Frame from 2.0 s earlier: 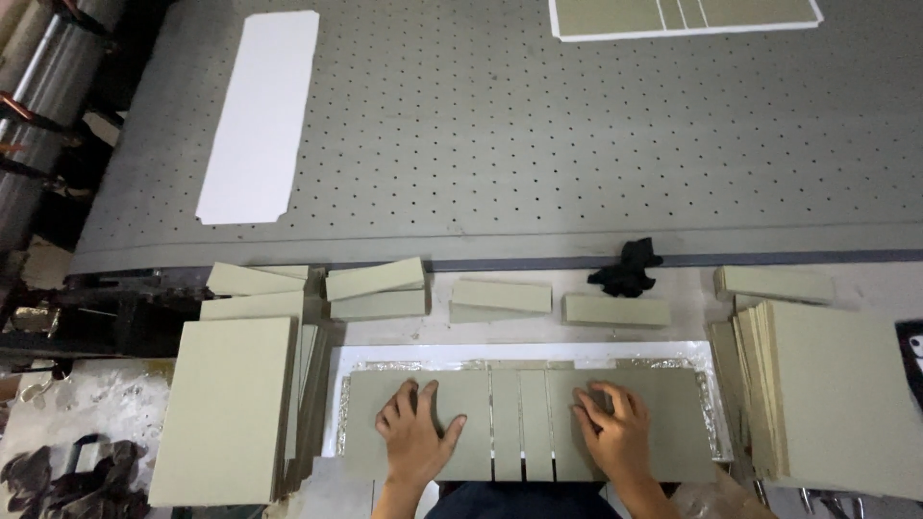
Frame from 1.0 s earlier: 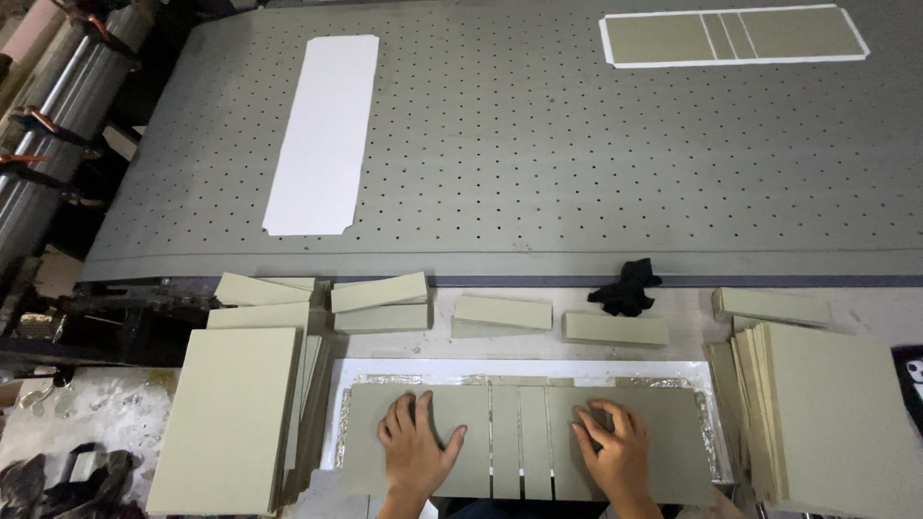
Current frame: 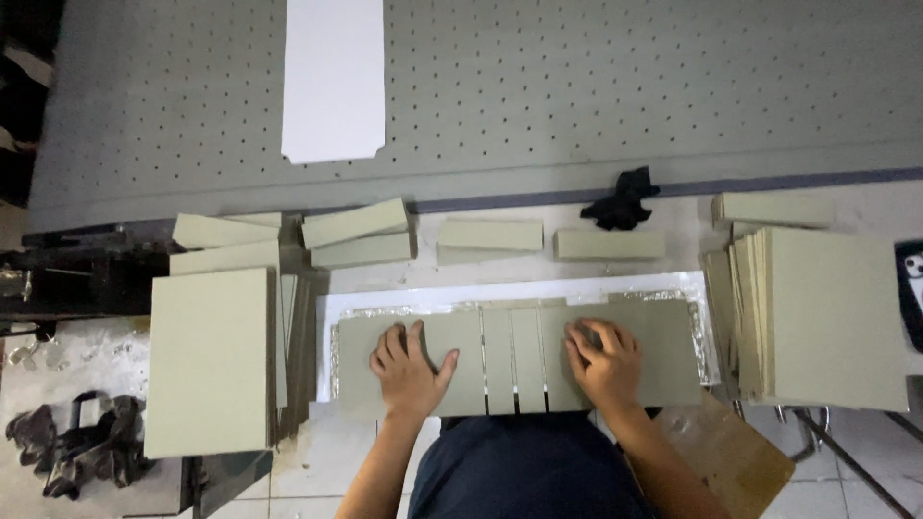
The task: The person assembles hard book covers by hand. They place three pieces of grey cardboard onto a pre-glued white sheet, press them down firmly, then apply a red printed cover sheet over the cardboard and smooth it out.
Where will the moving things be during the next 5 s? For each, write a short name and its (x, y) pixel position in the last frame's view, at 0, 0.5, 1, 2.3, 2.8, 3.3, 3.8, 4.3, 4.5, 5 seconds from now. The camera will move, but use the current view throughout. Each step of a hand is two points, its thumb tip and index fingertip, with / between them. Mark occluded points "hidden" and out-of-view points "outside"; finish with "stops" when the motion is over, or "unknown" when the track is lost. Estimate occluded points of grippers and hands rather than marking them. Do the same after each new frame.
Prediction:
red printed cover sheet with white back: (333, 72) (333, 72) (333, 72) outside (541, 90) (698, 273) (569, 357) stops
left hand: (454, 356)/(417, 325) (455, 358)/(419, 327) (451, 354)/(416, 325) (466, 353)/(415, 326) (463, 267)/(448, 245) (386, 255)/(361, 252) (335, 372)/(349, 333) (342, 360)/(357, 329) stops
right hand: (570, 340)/(572, 334) (563, 357)/(567, 338) (558, 360)/(562, 341) (488, 90)/(479, 63) unknown

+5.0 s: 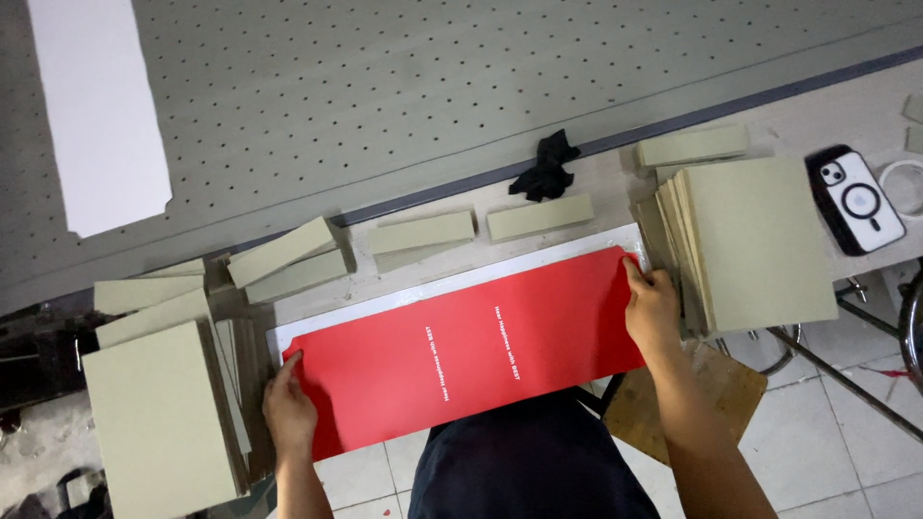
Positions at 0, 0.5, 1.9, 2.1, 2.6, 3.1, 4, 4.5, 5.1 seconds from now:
red printed cover sheet with white back: (470, 353) (482, 347) (481, 345) (482, 346) (482, 347) (481, 346) (460, 336) (468, 340) (468, 340)
left hand: (287, 390)/(297, 354) (293, 398)/(299, 353) (284, 388)/(292, 349) (284, 390)/(294, 350) (286, 387)/(294, 351) (285, 388)/(294, 349) (344, 326)/(342, 309) (348, 336)/(302, 316) (464, 316)/(451, 276)
right hand: (636, 287)/(626, 259) (645, 281)/(634, 257) (646, 281)/(633, 256) (646, 281)/(634, 258) (646, 284)/(632, 258) (649, 281)/(634, 257) (529, 288)/(530, 266) (571, 271)/(591, 228) (450, 313)/(457, 260)

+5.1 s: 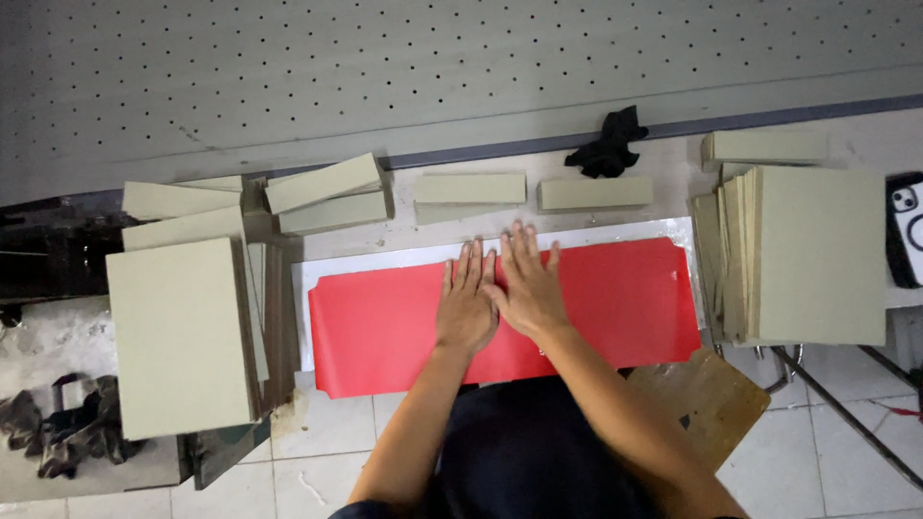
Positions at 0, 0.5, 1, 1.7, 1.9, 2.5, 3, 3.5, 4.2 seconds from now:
red printed cover sheet with white back: (502, 317) (502, 317) (502, 317) (502, 317) (502, 317) (502, 317) (502, 317) (495, 336) (481, 140)
left hand: (500, 296)/(492, 254) (507, 309)/(504, 271) (405, 338)/(374, 306) (506, 313)/(500, 274) (480, 360)/(481, 321) (471, 343)/(453, 302) (360, 374)/(324, 332) (350, 399)/(355, 395) (248, 150)/(192, 57)
right hand: (486, 291)/(506, 238) (488, 362)/(511, 300) (603, 320)/(645, 283) (489, 361)/(512, 303) (526, 348)/(549, 296) (532, 332)/(557, 284) (629, 338)/(650, 291) (637, 372)/(643, 362) (708, 71)/(758, 28)

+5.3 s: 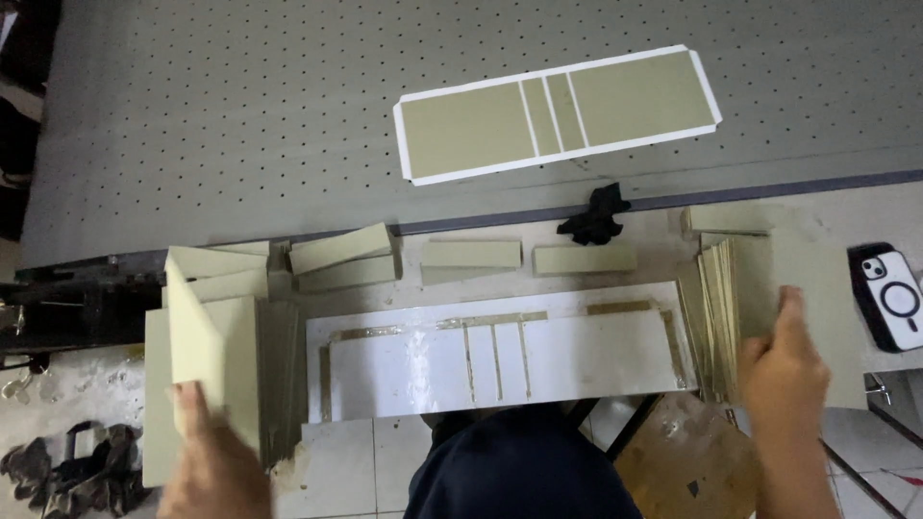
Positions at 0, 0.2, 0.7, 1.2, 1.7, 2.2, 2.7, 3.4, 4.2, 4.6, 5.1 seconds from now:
large grey cardboard panel: (199, 346) (375, 358) (407, 382) (408, 383) (410, 371) stops
large grey cardboard panel: (810, 320) (620, 341) (608, 370) (604, 366) (603, 347) stops
narrow grey cardboard spine strip: (584, 259) (584, 259) (584, 259) (584, 259) (584, 259) (580, 256) (530, 330) (516, 356) (524, 348) stops
narrow grey cardboard spine strip: (472, 254) (472, 254) (472, 254) (472, 254) (472, 254) (472, 254) (472, 254) (472, 254) (482, 253) (501, 362) (504, 360)
left hand: (219, 411)/(203, 385) (367, 414)/(389, 382) (412, 427)/(431, 404) (410, 427)/(432, 402) (439, 440)/(408, 374) (459, 375)/(455, 349) (422, 356)/(424, 333) (509, 358)/(515, 335) (504, 355)/(500, 323) (487, 366)/(494, 342) (496, 371)/(503, 339)
right hand: (752, 343)/(783, 292) (631, 384)/(609, 363) (611, 410)/(589, 400) (598, 405)/(584, 394) (600, 420)/(581, 376) (594, 265)/(585, 255) (551, 344)/(552, 328) (524, 362)/(526, 366) (524, 276)/(519, 270) (517, 392)/(512, 380) (510, 387)/(512, 394)

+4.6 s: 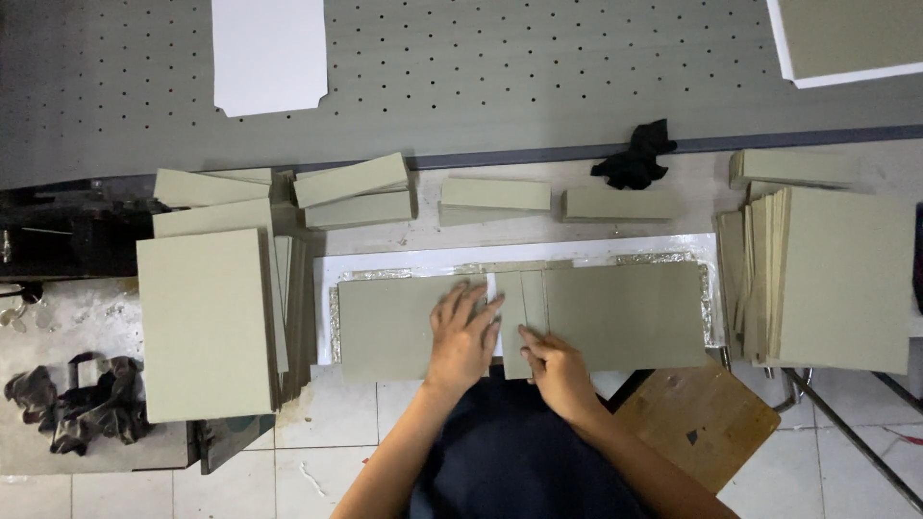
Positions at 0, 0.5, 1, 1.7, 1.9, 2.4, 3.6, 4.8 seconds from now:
red printed cover sheet with white back: (270, 55) (270, 55) (270, 55) (270, 55) (270, 55) (270, 55) outside hidden
left hand: (492, 323)/(501, 299) (501, 329)/(510, 296) (504, 326)/(516, 294) (508, 322)/(512, 293) (509, 322)/(512, 291) (507, 318)/(509, 284) (495, 320)/(459, 284) (471, 182)/(431, 155)
right hand: (522, 352)/(517, 339) (514, 345)/(515, 352) (515, 356)/(508, 351) (525, 336)/(524, 310) (539, 324)/(528, 297) (542, 321)/(543, 279) (503, 113)/(513, 90) unknown

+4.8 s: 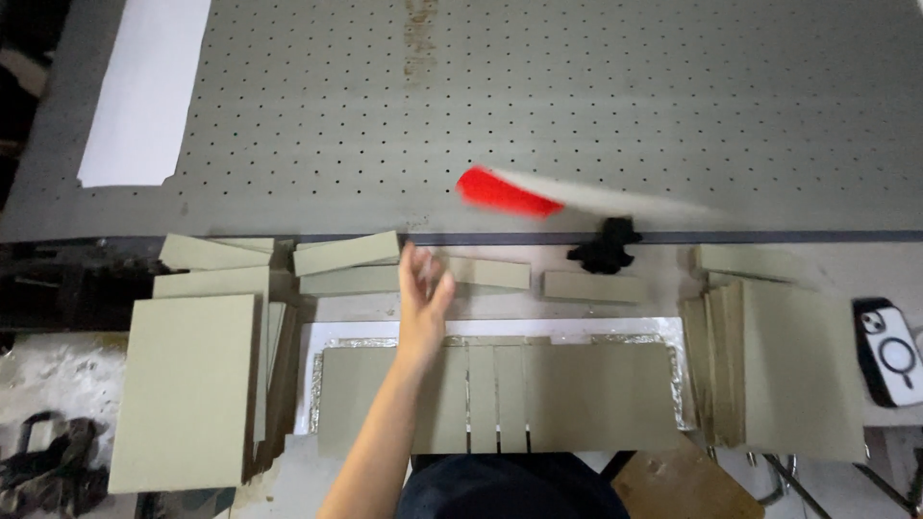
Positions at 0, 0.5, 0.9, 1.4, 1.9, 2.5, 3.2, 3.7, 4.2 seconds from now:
red printed cover sheet with white back: hidden (856, 433) (767, 426) (545, 443) (544, 430) (533, 431) (523, 429) stops
left hand: (453, 280)/(417, 251) (589, 382)/(586, 352) (439, 352)/(410, 347) (320, 400)/(299, 405) (334, 402)/(333, 381) (336, 398)/(337, 372) (334, 394)/(340, 374) stops

